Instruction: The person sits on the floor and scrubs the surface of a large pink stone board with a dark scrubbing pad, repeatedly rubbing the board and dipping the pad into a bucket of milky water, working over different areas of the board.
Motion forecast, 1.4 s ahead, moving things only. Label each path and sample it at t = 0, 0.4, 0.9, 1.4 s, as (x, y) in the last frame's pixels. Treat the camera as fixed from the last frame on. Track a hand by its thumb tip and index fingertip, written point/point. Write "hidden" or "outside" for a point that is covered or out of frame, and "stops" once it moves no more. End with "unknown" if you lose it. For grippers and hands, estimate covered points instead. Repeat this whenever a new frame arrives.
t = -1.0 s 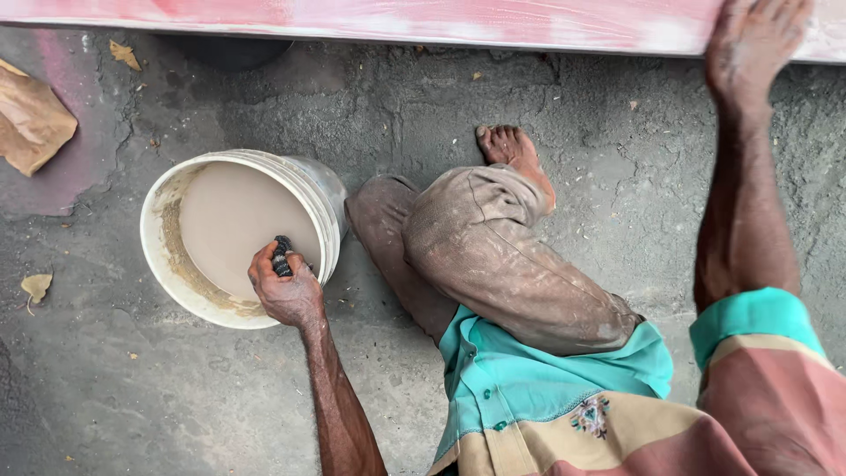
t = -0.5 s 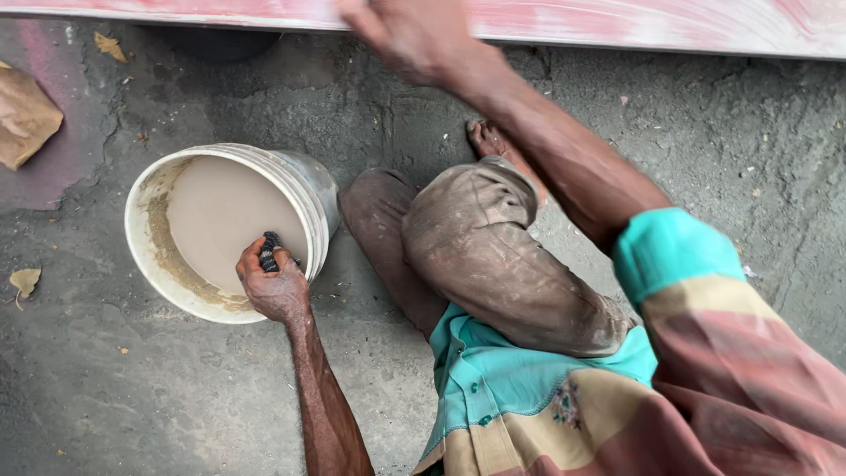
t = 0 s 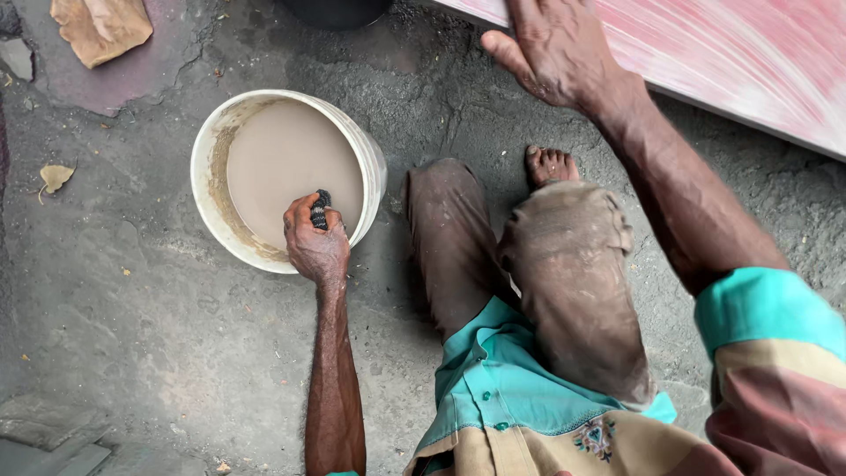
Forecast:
left hand: (329, 211)/(315, 196) (331, 206)/(317, 190) (316, 207)/(303, 193) (312, 212)/(299, 198)
right hand: (506, 41)/outside (559, 84)/(540, 20) (535, 79)/(497, 16) (541, 95)/(507, 31)

